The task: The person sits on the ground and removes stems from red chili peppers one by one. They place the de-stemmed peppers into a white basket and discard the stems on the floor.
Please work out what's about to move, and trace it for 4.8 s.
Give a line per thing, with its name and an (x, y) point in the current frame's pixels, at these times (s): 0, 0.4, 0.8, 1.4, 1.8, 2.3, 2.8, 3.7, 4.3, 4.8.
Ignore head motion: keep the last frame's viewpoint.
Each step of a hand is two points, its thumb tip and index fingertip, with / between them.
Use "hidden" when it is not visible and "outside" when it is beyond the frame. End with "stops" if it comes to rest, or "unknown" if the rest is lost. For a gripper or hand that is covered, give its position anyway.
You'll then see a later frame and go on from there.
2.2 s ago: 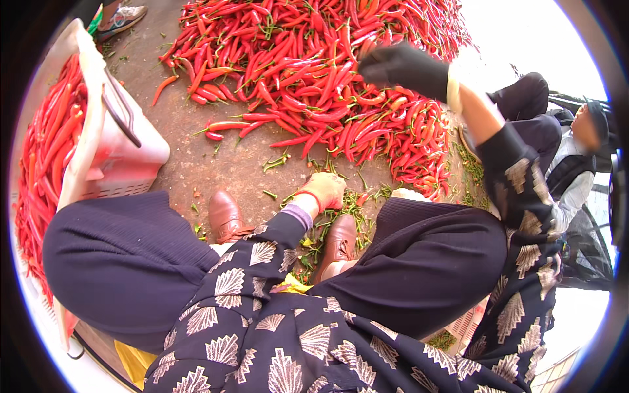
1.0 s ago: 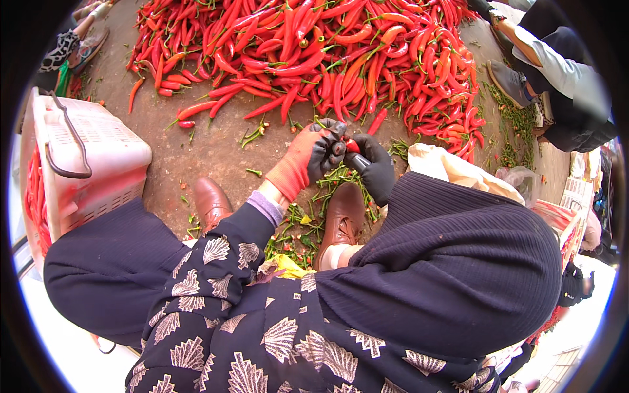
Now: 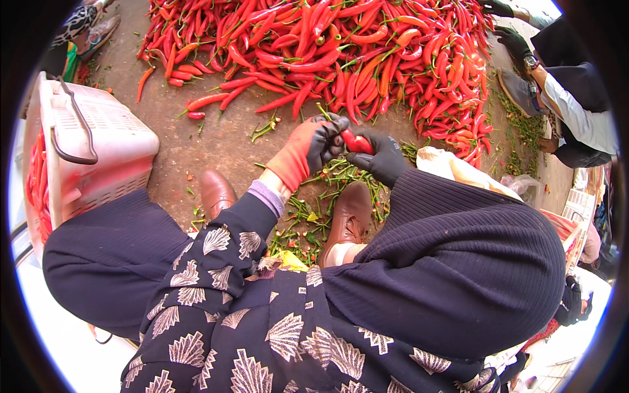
small bunch of red chili peppers: (358, 143) (345, 104) (353, 155) (439, 52) hidden hidden hidden hidden hidden hidden
bunch of red and orange chili peppers: hidden hidden hidden hidden hidden hidden (370, 102) (324, 135) (341, 108) (361, 153)
left hand: (343, 120)/(342, 123) (317, 103)/(322, 107) (339, 117)/(337, 119) (321, 113)/(319, 111) (337, 156)/(338, 152) (333, 144)/(336, 133) (346, 112)/(349, 108) (332, 119)/(338, 121) (345, 128)/(338, 108) (353, 163)/(361, 144)
right hand: (347, 160)/(350, 143) (342, 111)/(356, 103) (368, 155)/(366, 147) (422, 68)/(422, 49) (81, 20)/(93, 9) (388, 90)/(404, 81) (367, 122)/(370, 109) (327, 168)/(331, 162) (359, 108)/(364, 111) (376, 130)/(374, 134)

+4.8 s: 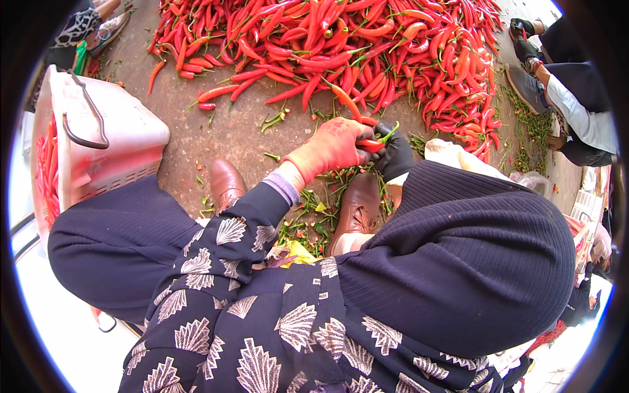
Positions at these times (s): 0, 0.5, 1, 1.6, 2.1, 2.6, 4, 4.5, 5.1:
bunch of red and orange chili peppers: (370, 144) (360, 133) (316, 89) (345, 108) (334, 90) (334, 108) (352, 115) (322, 98) (330, 118)
curved orange-red chili pepper: (345, 100) (345, 100) (342, 95) (361, 120) hidden hidden hidden hidden hidden
green-orange chili pepper: hidden hidden hidden hidden hidden hidden hidden (335, 92) (340, 111)
left hand: (362, 154)/(369, 135) (353, 146)/(362, 134) (328, 104)/(327, 96) (355, 119)/(354, 104) (351, 107)/(353, 88) (344, 109)/(351, 98) (351, 131)/(352, 107) (339, 102)/(333, 92) (341, 117)/(343, 107)
right hand: (384, 123)/(382, 126) (376, 120)/(371, 126) (343, 108)/(356, 95) (366, 101)/(367, 96) (351, 155)/(349, 149) (372, 113)/(371, 105) (366, 117)/(371, 109) (381, 104)/(396, 103) (344, 141)/(344, 133)

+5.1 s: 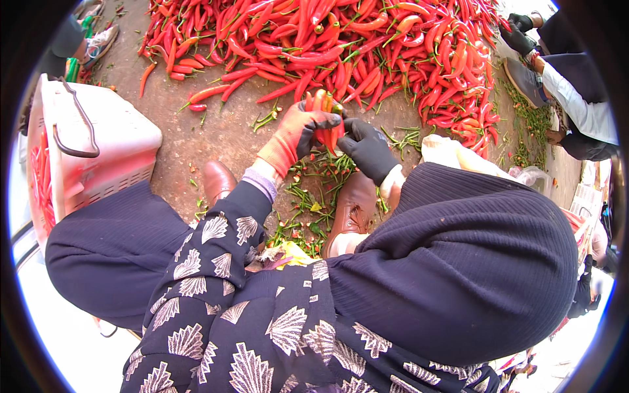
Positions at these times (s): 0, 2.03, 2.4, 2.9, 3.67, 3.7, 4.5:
bunch of red and orange chili peppers: (323, 116) (337, 118) (321, 117) (323, 111) (340, 120) (341, 121) (301, 92)
green-orange chili pepper: (333, 108) (348, 114) (355, 131) hidden hidden hidden hidden
short orange chili piece: hidden hidden hidden hidden (360, 120) (360, 121) (288, 203)
left hand: (334, 114)/(337, 104) (348, 132)/(346, 113) (332, 120)/(332, 107) (331, 105)/(333, 100) (357, 131)/(358, 120) (357, 128)/(358, 119) (307, 90)/(312, 86)
right hand: (338, 138)/(338, 130) (353, 118)/(355, 119) (375, 113)/(369, 111) (511, 211)/(516, 207) (370, 110)/(367, 111) (374, 110)/(370, 110) (365, 187)/(358, 175)

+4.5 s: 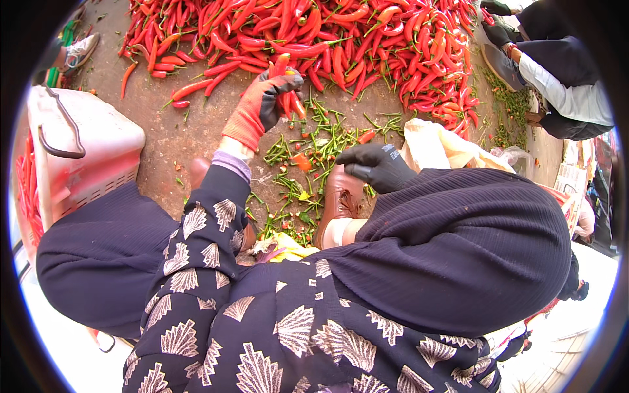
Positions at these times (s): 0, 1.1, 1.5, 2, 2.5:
bunch of red and orange chili peppers: (285, 83) (320, 117) (328, 119) (304, 109) (304, 99)
left hand: (290, 81)/(295, 77) (332, 115)/(331, 106) (341, 131)/(337, 122) (307, 125)/(311, 113) (315, 104)/(313, 90)
right hand: (352, 172)/(344, 161) (330, 135)/(332, 130) (352, 106)/(352, 115) (351, 129)/(346, 136) (375, 86)/(383, 86)

